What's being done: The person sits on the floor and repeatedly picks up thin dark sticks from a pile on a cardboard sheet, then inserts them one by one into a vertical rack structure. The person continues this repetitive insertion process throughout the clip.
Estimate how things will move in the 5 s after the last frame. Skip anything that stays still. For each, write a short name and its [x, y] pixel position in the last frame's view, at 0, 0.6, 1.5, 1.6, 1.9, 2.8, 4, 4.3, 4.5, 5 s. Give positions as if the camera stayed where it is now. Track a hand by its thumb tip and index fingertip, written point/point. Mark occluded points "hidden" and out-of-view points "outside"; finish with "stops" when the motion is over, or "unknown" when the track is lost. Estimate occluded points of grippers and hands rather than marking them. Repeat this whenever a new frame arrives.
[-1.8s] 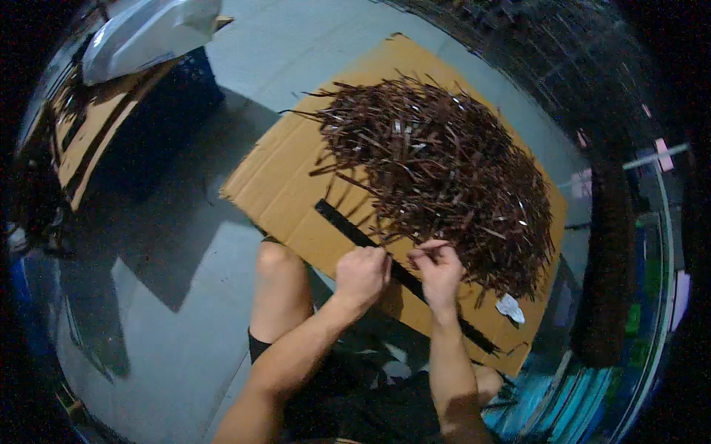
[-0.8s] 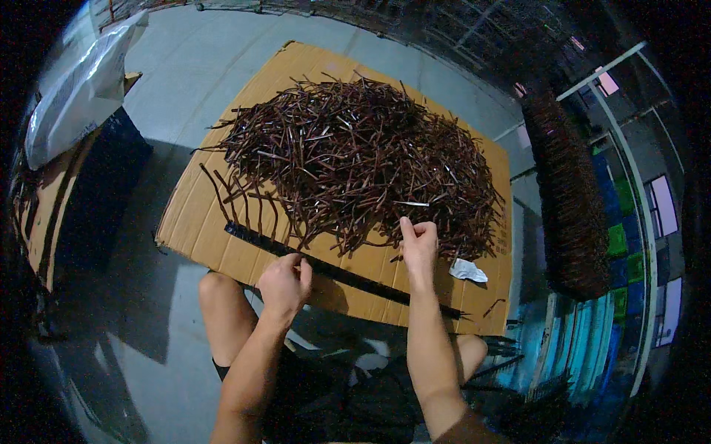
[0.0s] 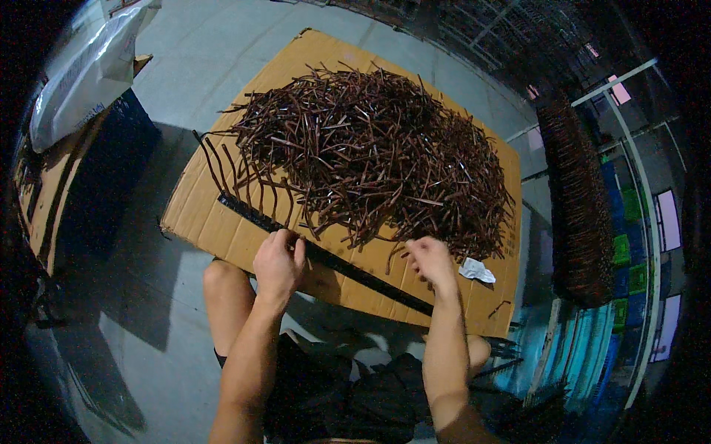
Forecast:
thin brown stick: [394, 254] [393, 257] [340, 227] [339, 227] [336, 229] [347, 235] hidden hidden hidden hidden
thin brown stick: hidden hidden hidden hidden hidden hidden [396, 239] [396, 239] [404, 228] [349, 235]
left hand: [300, 241]/[292, 240] [309, 243]/[301, 240] [317, 241]/[310, 245] [316, 241]/[309, 245] [316, 241]/[309, 246] [324, 247]/[317, 245] [322, 246]/[314, 242] [324, 249]/[314, 246] [326, 250]/[317, 248] [325, 250]/[316, 253]
right hand: [408, 242]/[411, 251] [399, 267]/[402, 256] [324, 230]/[327, 230] [322, 230]/[326, 229] [320, 232]/[323, 229] [342, 238]/[343, 231] [416, 239]/[410, 232] [408, 236]/[412, 235] [402, 224]/[410, 226] [342, 241]/[346, 229]

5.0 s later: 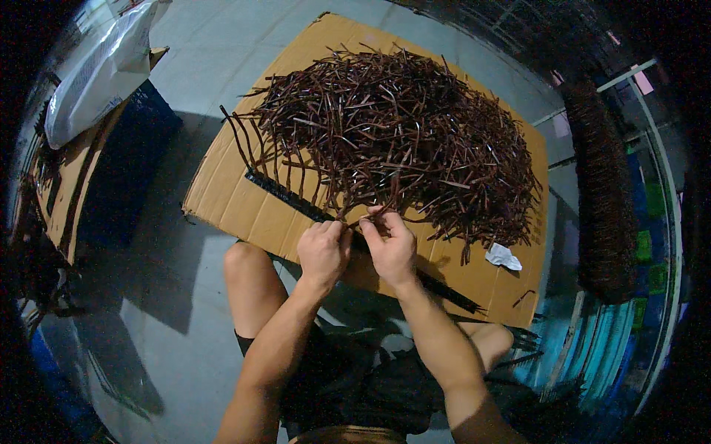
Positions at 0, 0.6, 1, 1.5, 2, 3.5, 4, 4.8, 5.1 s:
long black rack bar: [355, 240] [357, 240] [360, 240] [362, 243] [363, 244] [336, 230] [332, 227] stops
thin brown stick: hidden hidden hidden hidden hidden hidden [388, 216] [361, 220] [378, 222]
left hand: [347, 231]/[339, 235] [348, 232]/[341, 234] [361, 239]/[352, 235] [358, 239]/[351, 243] [358, 240]/[351, 235] [342, 233]/[334, 229] [340, 233]/[333, 229] [339, 232]/[332, 232] [349, 239]/[341, 233]
right hand: [365, 222]/[369, 209] [362, 224]/[363, 217] [373, 228]/[374, 221] [368, 230]/[371, 225] [373, 230]/[374, 221] [446, 205]/[440, 198] [387, 225]/[390, 217] [348, 224]/[353, 220] [366, 225]/[367, 221]

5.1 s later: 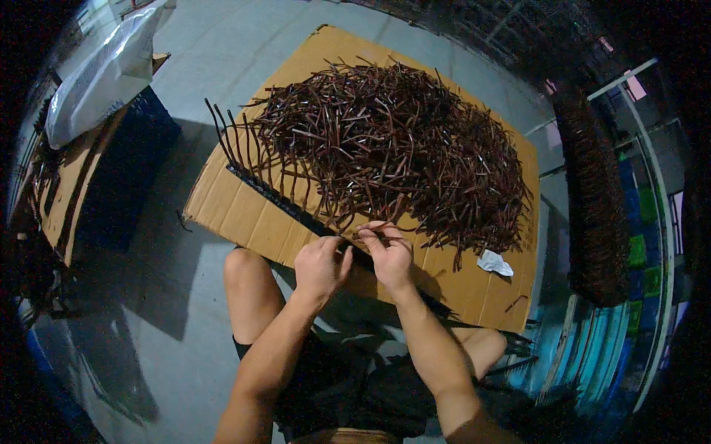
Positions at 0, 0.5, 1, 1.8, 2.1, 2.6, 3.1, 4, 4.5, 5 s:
long black rack bar: [328, 235] [330, 235] [329, 235] [321, 232] [315, 225] [306, 222] [310, 223] [299, 217] stops
thin brown stick: hidden hidden hidden hidden hidden hidden hidden [383, 225] [364, 226] [363, 230]
left hand: [347, 247]/[340, 240] [348, 247]/[343, 246] [358, 254]/[350, 250] [346, 249]/[339, 252] [346, 248]/[338, 244] [346, 244]/[337, 249] [347, 245]/[339, 248] [343, 243]/[334, 239] [342, 242]/[334, 245] [342, 243]/[335, 245]
right hand: [364, 233]/[365, 229] [361, 236]/[361, 232] [374, 244]/[376, 236] [371, 241]/[365, 228] [379, 203]/[368, 193] [357, 236]/[360, 230] [356, 238]/[361, 232] [377, 223]/[383, 221] [360, 227]/[361, 220] [354, 233]/[359, 230]

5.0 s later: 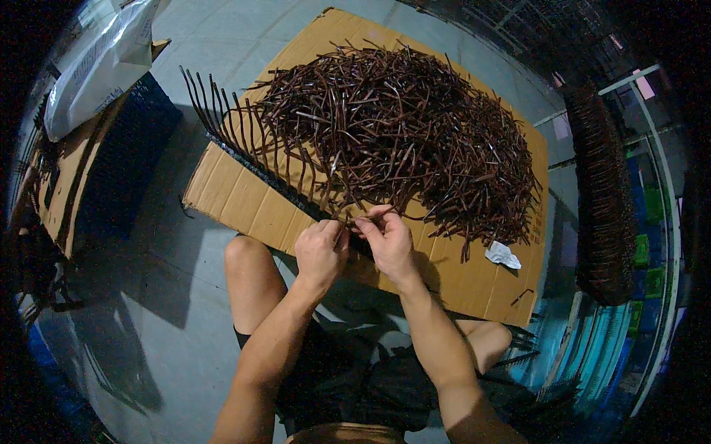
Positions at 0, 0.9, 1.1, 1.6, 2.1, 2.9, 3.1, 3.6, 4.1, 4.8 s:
long black rack bar: [302, 204] [299, 205] [303, 205] [297, 205] [292, 198] [295, 200] [293, 200] [293, 201] [290, 193] [288, 194]
thin brown stick: hidden [380, 202] [383, 221] [367, 224] hidden hidden hidden hidden hidden hidden
thin brown stick: hidden hidden hidden hidden [370, 199] [382, 219] [381, 221] [374, 225] hidden hidden
left hand: [346, 231]/[339, 233] [353, 242]/[344, 236] [357, 240]/[349, 239] [349, 242]/[343, 237] [355, 241]/[346, 235] [355, 239]/[347, 240] [354, 240]/[347, 240] [350, 249]/[346, 237] [349, 237]/[340, 235] [351, 237]/[344, 240]
right hand: [359, 220]/[363, 218] [378, 209]/[375, 199] [372, 230]/[373, 221] [360, 238]/[360, 232] [377, 206]/[372, 204] [368, 227]/[371, 220] [366, 230]/[368, 224] [361, 234]/[365, 234] [363, 195]/[370, 192] [361, 229]/[366, 218]

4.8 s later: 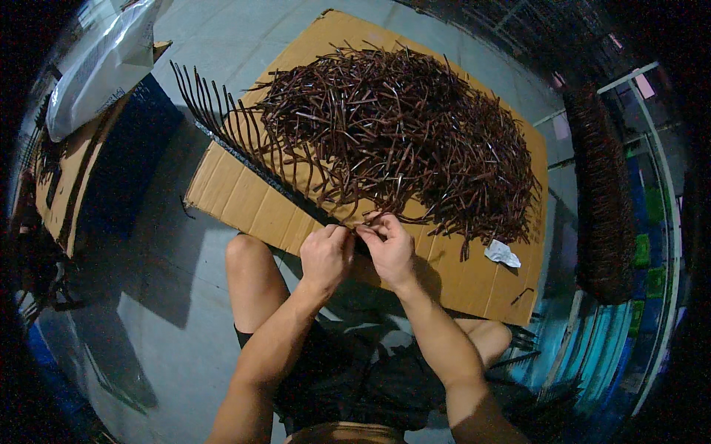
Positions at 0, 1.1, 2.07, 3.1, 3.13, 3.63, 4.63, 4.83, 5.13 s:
long black rack bar: [287, 193] [274, 184] stops
right hand: [359, 228]/[364, 217] [362, 215]/[364, 204] [351, 218]/[353, 216] [352, 219]/[356, 216] [354, 217]/[358, 215] [346, 220]/[351, 219] [363, 221]/[365, 219] [354, 222]/[359, 219] [351, 224]/[357, 223]

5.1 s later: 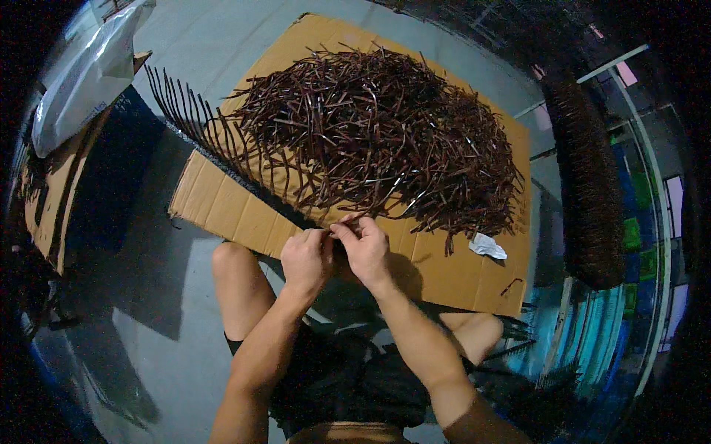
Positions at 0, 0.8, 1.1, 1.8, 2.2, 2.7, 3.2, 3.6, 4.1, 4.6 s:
thin brown stick: hidden hidden hidden [356, 220] [339, 226] hidden hidden hidden hidden hidden
thin brown stick: hidden hidden hidden hidden hidden hidden [399, 220] [376, 211] [373, 217] hidden
left hand: [328, 238]/[323, 238] [326, 239]/[322, 239] [316, 233]/[308, 233] [331, 238]/[323, 239] [325, 238]/[321, 236] [338, 242]/[329, 237] [338, 242]/[329, 243] [338, 242]/[331, 238] [337, 241]/[330, 243] [331, 242]/[322, 244]
right hand: [334, 225]/[339, 224] [331, 224]/[337, 221] [373, 206]/[365, 195] [352, 219]/[354, 216] [333, 233]/[334, 227] [403, 204]/[414, 202] [408, 210]/[421, 210] [361, 230]/[359, 231] [348, 234]/[350, 230] [372, 234]/[372, 242]

